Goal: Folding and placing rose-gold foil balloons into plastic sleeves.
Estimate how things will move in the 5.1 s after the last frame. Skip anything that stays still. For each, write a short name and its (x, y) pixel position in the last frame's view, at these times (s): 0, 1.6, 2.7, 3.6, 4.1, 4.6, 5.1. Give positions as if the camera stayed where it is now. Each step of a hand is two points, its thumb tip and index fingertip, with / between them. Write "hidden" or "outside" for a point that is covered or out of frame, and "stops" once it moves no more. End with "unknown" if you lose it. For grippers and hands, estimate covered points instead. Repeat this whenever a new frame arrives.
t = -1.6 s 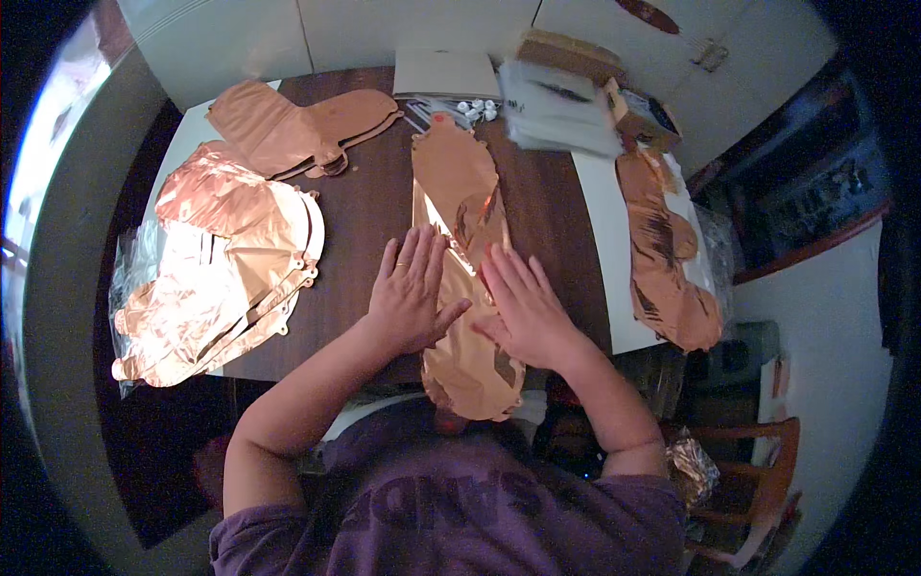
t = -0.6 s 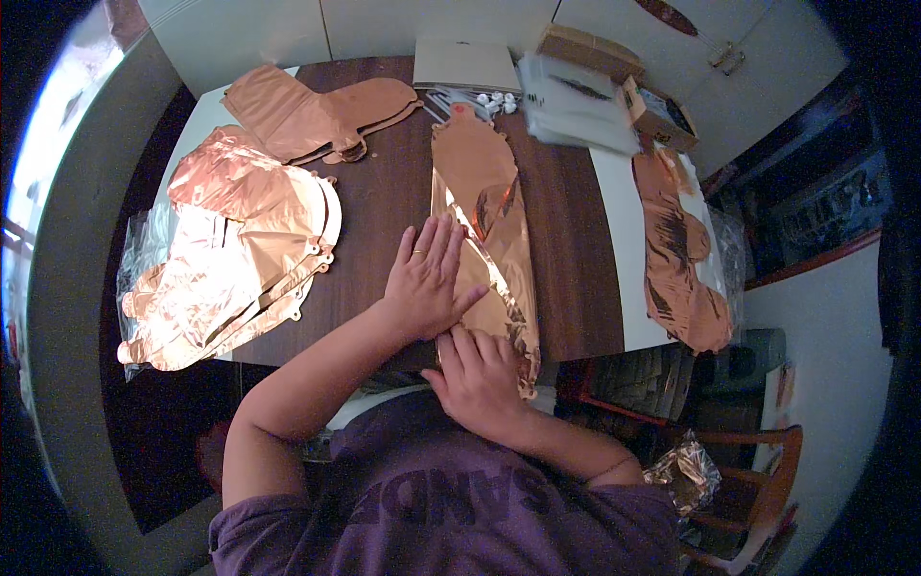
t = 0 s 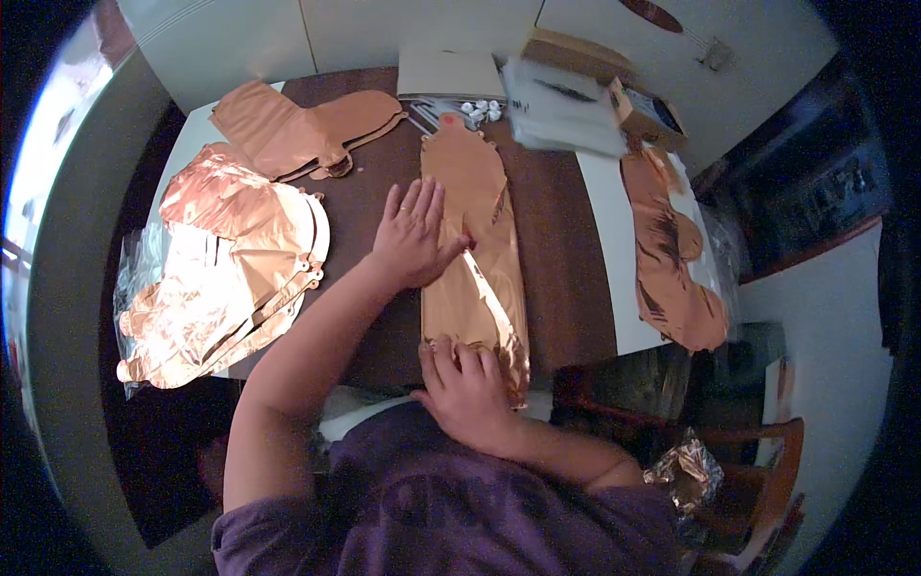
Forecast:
long rose-gold foil balloon bundle: (472, 265) (469, 262) (475, 266) (479, 245) (478, 244) (477, 243) (472, 254)
printed FALL packaging card: (449, 73) (449, 73) (449, 73) (448, 67) (439, 68) (435, 62) (473, 47)
left hand: (465, 238)/(434, 184) (524, 277)/(521, 245) (486, 293)/(447, 226) (499, 310)/(460, 249) unknown
right hand: (423, 394)/(429, 346) (511, 319)/(511, 276) (540, 232)/(530, 215) (462, 89)/(478, 84) (444, 108)/(458, 90) (450, 94)/(452, 95) (528, 98)/(528, 95)

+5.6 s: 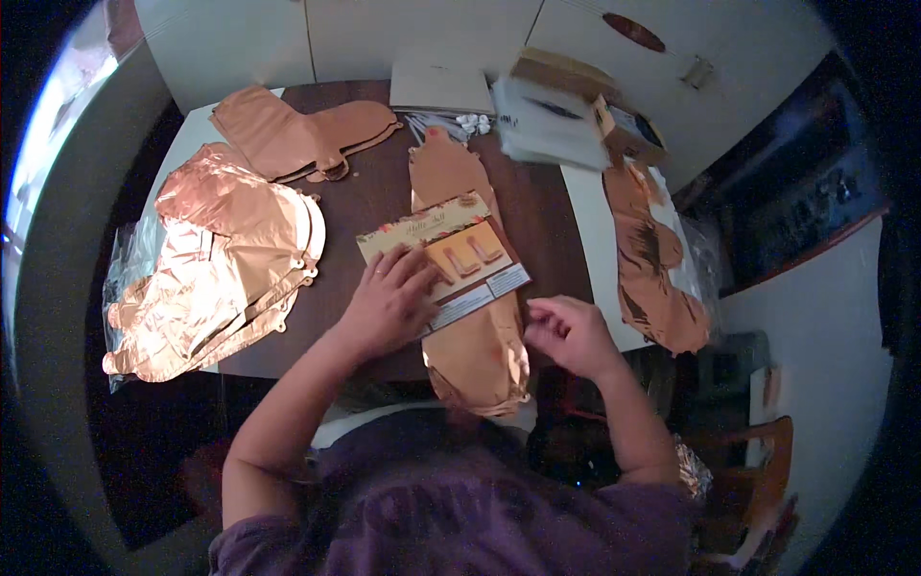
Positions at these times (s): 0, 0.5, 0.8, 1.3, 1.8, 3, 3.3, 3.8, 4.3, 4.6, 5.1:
long rose-gold foil balloon bundle: (469, 328) (468, 332) (477, 347) (480, 356) (482, 361) (441, 287) (432, 283) (429, 278) stops
printed FALL packaging card: (443, 262) (463, 260) (473, 272) (478, 282) (482, 286) (452, 282) (460, 283) (470, 279) (447, 293) (449, 293) (472, 259)
left hand: (429, 308)/(433, 265) (429, 287)/(444, 257) (441, 301)/(460, 275) (448, 310)/(472, 290) (427, 366)/(454, 327) (451, 384)/(477, 337) (443, 392)/(471, 338) (436, 385)/(465, 344) (432, 390)/(455, 345) (439, 398)/(457, 344) (430, 399)/(457, 351)
right hand: (522, 340)/(529, 299) (513, 359)/(501, 333) (522, 364)/(511, 345) (522, 370)/(513, 354) (525, 369)/(517, 350) (501, 333)/(514, 309) (501, 344)/(512, 306) (510, 330)/(509, 290) (504, 335)/(490, 297) (504, 265)/(524, 221) (529, 233)/(530, 225)

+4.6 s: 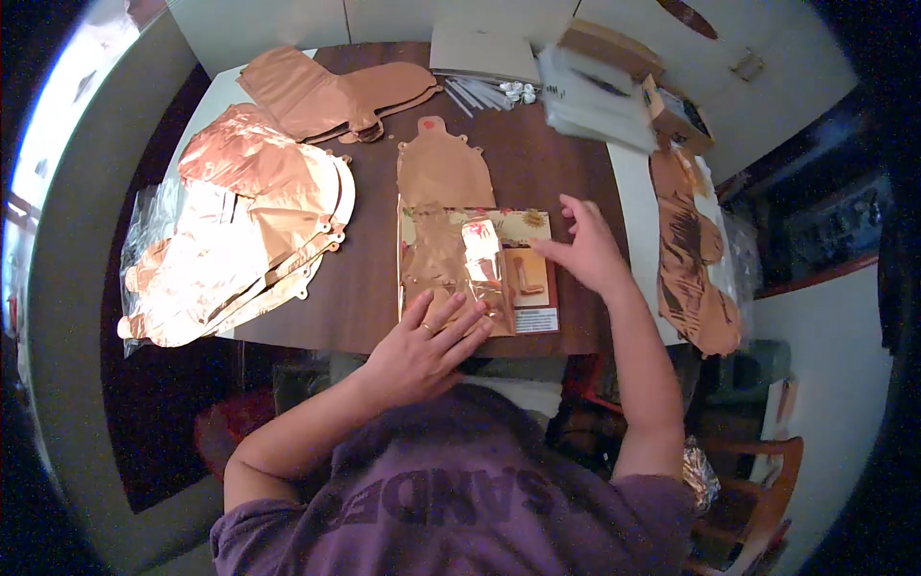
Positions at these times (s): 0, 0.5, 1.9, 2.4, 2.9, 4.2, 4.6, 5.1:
long rose-gold foil balloon bundle: (452, 252) (454, 249) (464, 251) (472, 241) (478, 262) (475, 254) (469, 252) (478, 252)
printed FALL packaging card: (482, 268) (508, 234) (571, 216) (571, 216) (571, 216) (571, 216) (571, 216) (580, 280)
left hand: (463, 378)/(486, 323) (453, 378)/(486, 330) (416, 335)/(417, 286) (425, 316)/(418, 251) (420, 341)/(449, 279) (470, 316)/(457, 243) (469, 341)/(449, 263) (472, 355)/(455, 271)
right hand: (540, 242)/(564, 197) (569, 211)/(570, 203) (520, 350)/(533, 322) (505, 297)/(521, 282) (526, 343)/(523, 332) (485, 367)/(492, 300) (500, 351)/(504, 282) (593, 365)/(603, 319)

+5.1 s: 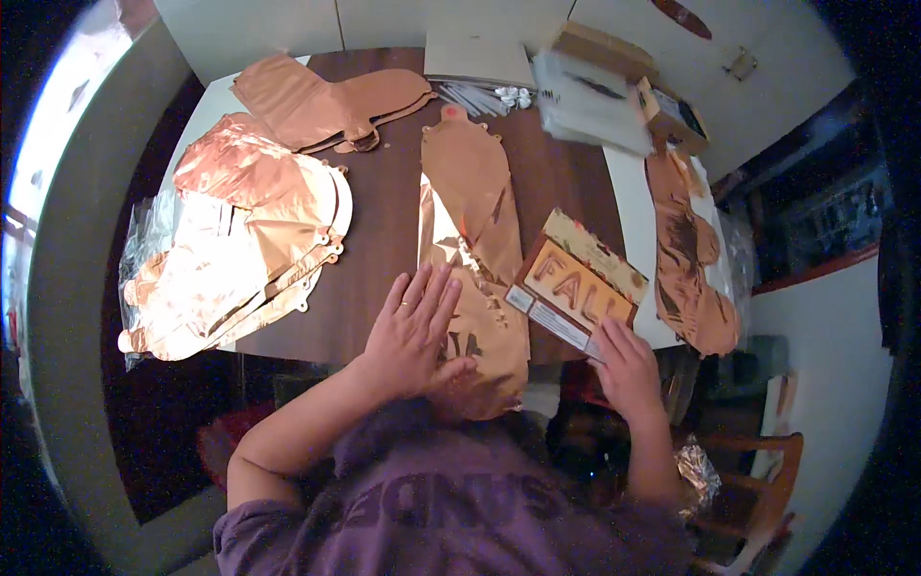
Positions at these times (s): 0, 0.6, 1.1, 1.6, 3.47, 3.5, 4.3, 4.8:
long rose-gold foil balloon bundle: (473, 259) (479, 337) (473, 343) (474, 353) (492, 254) (493, 253) (494, 206) (499, 195)
printed FALL packaging card: (576, 284) (474, 256) (476, 261) (472, 273) (480, 267) (481, 266) (489, 303) (493, 292)
left hand: (471, 361)/(452, 279) (440, 353)/(427, 290) (425, 341)/(437, 302) (422, 358)/(434, 316) (474, 384)/(493, 315) (474, 384)/(493, 315) (471, 332)/(481, 284) (473, 307)/(484, 264)
right hand: (591, 367)/(599, 322) (521, 329)/(509, 291) (516, 369)/(512, 347) (522, 368)/(517, 349) (542, 236)/(542, 230) (542, 237)/(542, 232) (548, 264)/(562, 260) (521, 213)/(538, 202)

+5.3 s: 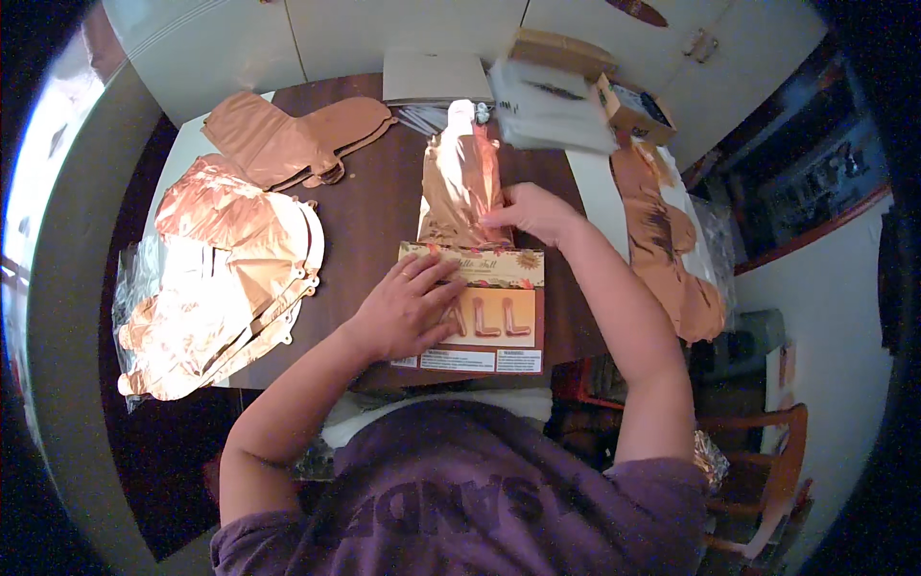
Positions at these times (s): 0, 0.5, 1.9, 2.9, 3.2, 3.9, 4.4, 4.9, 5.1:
long rose-gold foil balloon bundle: (462, 204) (461, 300) (499, 319) (485, 316) (484, 322) (475, 326) (479, 326) (487, 330) (486, 332)
printed FALL packaging card: (469, 307) (468, 305) (488, 313) (489, 334) (487, 336) (489, 344) (486, 346) (491, 342) (484, 346)
left hand: (453, 325)/(458, 280) (406, 313)/(415, 279) (414, 338)/(401, 265) (493, 415)/(497, 348) (460, 335)/(462, 281) (440, 343)/(457, 283) (460, 361)/(469, 302) stops
right hand: (481, 223)/(481, 216) (504, 307)/(493, 283) (535, 362)/(536, 336) (503, 422)/(490, 436) (497, 385)/(496, 333) (476, 417)/(468, 364) (482, 418)/(485, 368) (546, 385)/(539, 374) (508, 373)/(502, 359)

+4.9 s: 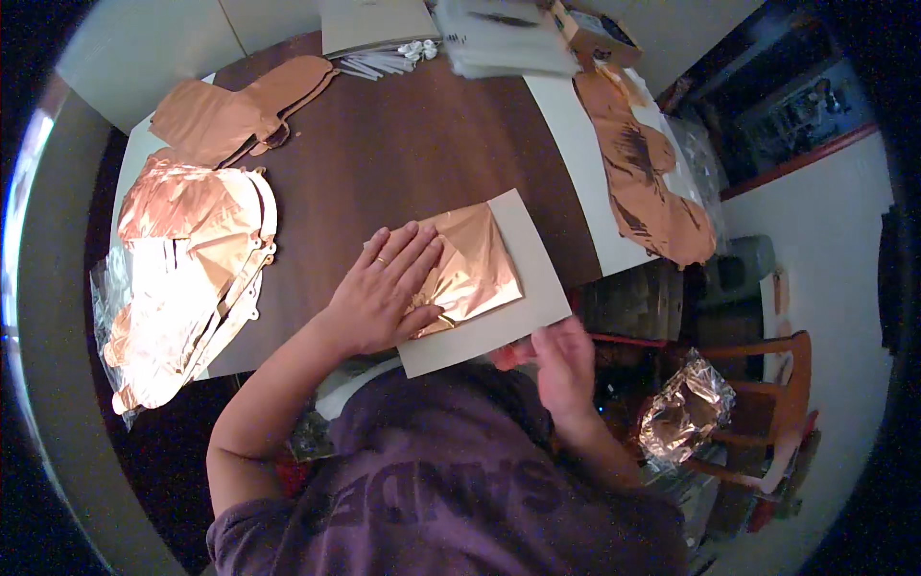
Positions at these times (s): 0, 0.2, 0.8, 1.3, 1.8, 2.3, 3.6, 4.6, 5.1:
long rose-gold foil balloon bundle: (458, 269) (459, 270) (446, 287) (440, 262) (435, 250) (428, 250) (441, 260) stops
printed FALL packaging card: (468, 284) (462, 289) (454, 300) (448, 279) (437, 271) (433, 273) (444, 279) (428, 282) (431, 280)
left hand: (435, 309)/(438, 241) (435, 311)/(436, 241) (433, 240)/(430, 231) (428, 231)/(409, 210) (447, 274)/(419, 214) (433, 275)/(413, 218) (442, 302)/(421, 224) (438, 302)/(407, 228) (438, 303)/(407, 228)
right hand: (534, 324)/(525, 312) (492, 315)/(484, 301) (479, 329)/(480, 314) (469, 303)/(463, 295) (536, 298)/(536, 313) (429, 257)/(438, 202) (526, 320)/(522, 325) (513, 310)/(504, 319) (482, 316)/(465, 310)

